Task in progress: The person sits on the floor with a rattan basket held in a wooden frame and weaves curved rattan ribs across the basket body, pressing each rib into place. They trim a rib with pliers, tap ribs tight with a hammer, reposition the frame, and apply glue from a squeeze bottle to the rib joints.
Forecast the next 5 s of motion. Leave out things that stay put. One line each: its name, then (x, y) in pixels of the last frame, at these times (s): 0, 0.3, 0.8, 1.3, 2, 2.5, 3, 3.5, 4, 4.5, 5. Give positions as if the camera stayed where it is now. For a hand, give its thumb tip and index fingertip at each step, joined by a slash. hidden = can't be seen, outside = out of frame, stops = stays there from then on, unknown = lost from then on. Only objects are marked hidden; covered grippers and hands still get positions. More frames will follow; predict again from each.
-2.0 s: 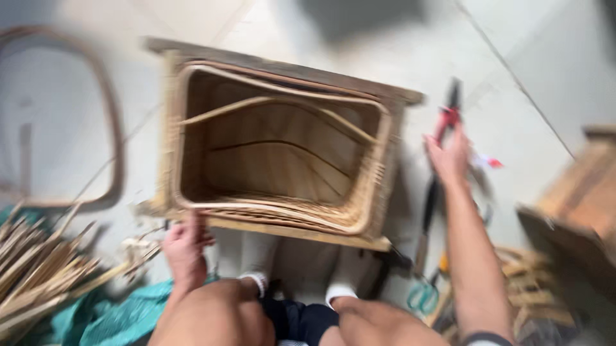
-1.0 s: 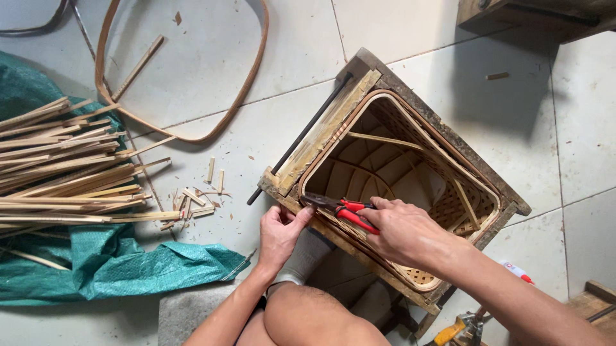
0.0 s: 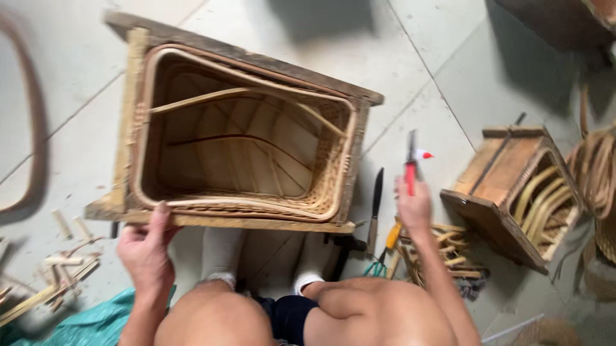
woven rattan basket in wooden frame: (243, 135) (225, 139) (256, 132) (254, 128) (263, 128) (262, 131) (252, 135) (230, 154) (222, 157) (248, 168) (237, 156)
red-handled pliers: (411, 165) (373, 172) (364, 184) stops
dark hammer: (343, 252) (343, 252) (346, 247) (398, 194) (140, 195) (139, 152) (410, 180) (354, 254) (355, 203) (345, 255) (341, 254)
left hand: (160, 207)/(160, 215) (146, 215)/(147, 221) (172, 201)/(173, 210) (192, 193)/(194, 208) (210, 197)/(206, 199) (208, 192)/(208, 205) (181, 149)/(119, 115) (164, 164)/(116, 133) (308, 115)/(281, 83) (297, 120)/(278, 77) unknown
right hand: (397, 176)/(395, 188) (365, 184)/(370, 189) (344, 245)/(361, 239) (394, 207)/(394, 187) (182, 201)/(164, 174) (168, 163)/(160, 140) (405, 195)/(395, 204) (336, 278)/(332, 285) (353, 228)/(351, 213) (338, 259)/(347, 250) (407, 259)/(410, 247)

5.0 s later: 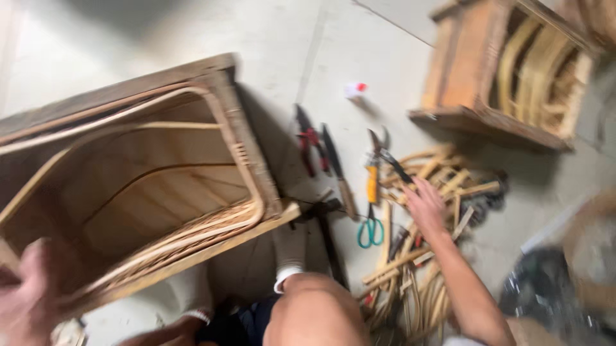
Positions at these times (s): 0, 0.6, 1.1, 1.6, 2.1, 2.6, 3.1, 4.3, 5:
woven rattan basket in wooden frame: (147, 178) (145, 167) (163, 156) (158, 158) (142, 151) (147, 153) (172, 151) (136, 194) (133, 192)
long curved rattan rib: (424, 187) (68, 86) (22, 169) (78, 173) (70, 168) (87, 164) (102, 164) (123, 171) (123, 171)
right hand: (404, 194)/(402, 181) (115, 117)/(59, 75) outside (4, 237)/outside (27, 218)/(3, 220) (44, 216)/(30, 216) (75, 217)/(71, 188) (305, 194)/(319, 160) (417, 123)/(420, 138)

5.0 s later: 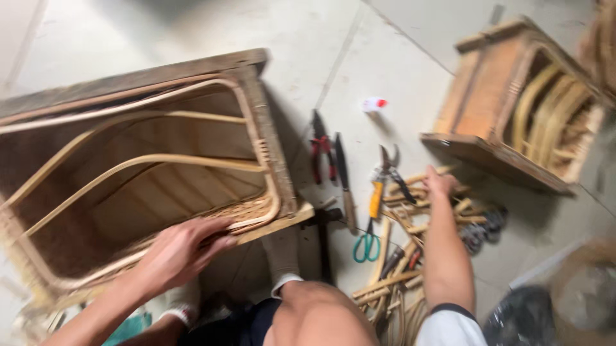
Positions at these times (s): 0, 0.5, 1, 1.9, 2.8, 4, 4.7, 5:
woven rattan basket in wooden frame: (140, 178) (142, 175) (137, 177) (144, 178) (148, 170) (147, 170) (130, 166) (146, 170)
red-handled pliers: (321, 146) (321, 146) (321, 146) (370, 187) (240, 235) (305, 228) (366, 188) (366, 188)
short curved rattan rib: (433, 175) (472, 184) (360, 146) (340, 167) (340, 167) (340, 167) (338, 156) (352, 139)
left hand: (230, 244)/(228, 221) (240, 241)/(234, 205) (270, 217)/(272, 205) (296, 184)/(288, 193) (306, 187)/(293, 194) (209, 245)/(224, 209) (208, 204)/(197, 157) (206, 146)/(149, 71)
right hand: (425, 151)/(426, 165) (471, 169)/(478, 153) (352, 120)/(359, 100) (366, 212)/(360, 219) (251, 242)/(238, 233) (320, 245)/(329, 240) (329, 131)/(343, 124) (357, 103)/(361, 100)

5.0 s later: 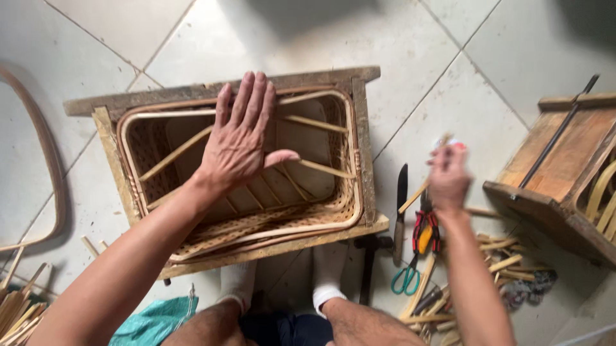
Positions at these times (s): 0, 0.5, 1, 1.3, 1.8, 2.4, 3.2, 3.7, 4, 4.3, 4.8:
woven rattan basket in wooden frame: (239, 171) (235, 170) (242, 176) (250, 176) (250, 181) (247, 177) (249, 179) (241, 178) (248, 172) (241, 168) (246, 171)
short curved rattan rib: (430, 178) (358, 159) (357, 170) (355, 177) (355, 180) (356, 187) stops
short curved rattan rib: hidden hidden hidden hidden hidden hidden hidden hidden (494, 280) (499, 271) (494, 231)
left hand: (296, 160)/(264, 84) (293, 249)/(301, 217) (290, 254)/(299, 232) (293, 259)/(301, 236) (326, 125)/(298, 92) (327, 121)/(297, 97) (268, 125)/(232, 107) (259, 128)/(236, 116) (211, 241)/(211, 196) (192, 261)/(212, 218) (240, 267)/(253, 227)
right hand: (440, 143)/(443, 141) (361, 108)/(367, 83) (356, 130)/(363, 107) (348, 139)/(355, 117) (343, 143)/(347, 123) (341, 143)/(345, 123) (453, 230)/(461, 216) (475, 227)/(489, 215) (470, 266)/(477, 244) (466, 258)/(470, 253) (483, 226)/(500, 211)

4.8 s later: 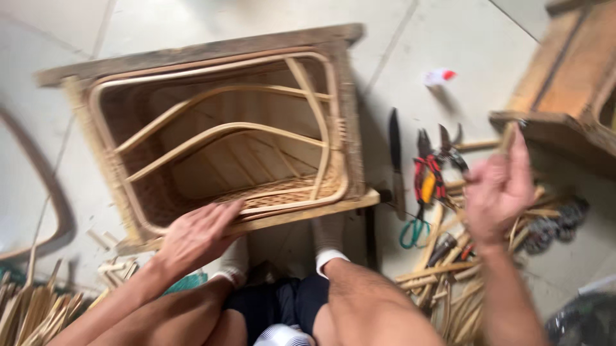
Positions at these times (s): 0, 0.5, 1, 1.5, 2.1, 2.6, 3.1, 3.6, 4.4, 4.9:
woven rattan basket in wooden frame: (219, 139) (242, 140) (239, 141) (237, 146) (226, 146) (241, 154) (222, 142) (237, 136) (247, 139) (235, 139)
short curved rattan rib: (501, 159) (295, 130) (302, 128) (295, 132) (291, 137) (285, 126) stops
short curved rattan rib: hidden (512, 210) (512, 210) (512, 210) (512, 210) (512, 210) (512, 216) (381, 170) (271, 139) (264, 139)
left hand: (234, 238)/(239, 195) (258, 229)/(262, 204) (255, 226)/(263, 199) (261, 226)/(265, 198) (254, 72)/(241, 42) (231, 105)/(219, 68) (214, 246)/(222, 208) (243, 227)/(243, 206) (247, 231)/(251, 209) (215, 80)/(237, 50)
right hand: (487, 155)/(506, 134) (292, 80)/(298, 47) (301, 82)/(305, 51) (275, 89)/(274, 64) (266, 87)/(265, 60) (285, 137)/(293, 99) (479, 222)/(475, 214) (393, 106)/(409, 67) (263, 87)/(263, 60) (244, 93)/(242, 72)

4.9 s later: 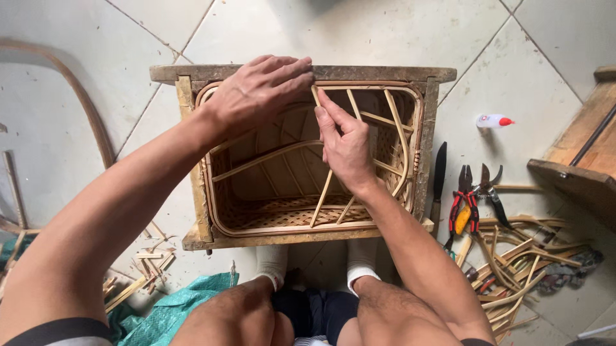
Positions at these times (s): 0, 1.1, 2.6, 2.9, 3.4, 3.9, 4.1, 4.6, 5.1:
woven rattan basket in wooden frame: (308, 156) (289, 157) (303, 148) (299, 145) (298, 145) (304, 141) (307, 139) (313, 134) (313, 134)
dark hammer: (411, 257) (411, 257) (376, 243) (409, 236) (409, 239) (409, 239) (369, 248) (329, 223) (267, 241)
short curved rattan rib: (331, 159) (331, 144) stops
left hand: (285, 95)/(314, 71) (270, 251)/(293, 229) (277, 237)/(307, 218) (276, 238)/(307, 219) (274, 238)/(303, 217) (260, 234)/(255, 211) (260, 232)/(257, 210) (267, 230)/(262, 207) (193, 183)/(201, 167)
right hand: (317, 113)/(316, 92) (423, 245)/(431, 236) (400, 255)/(393, 232) (421, 256)/(420, 233) (420, 257)/(423, 241) (426, 257)/(422, 241) (390, 257)/(378, 231) (349, 243)/(339, 214) (290, 255)/(276, 222)

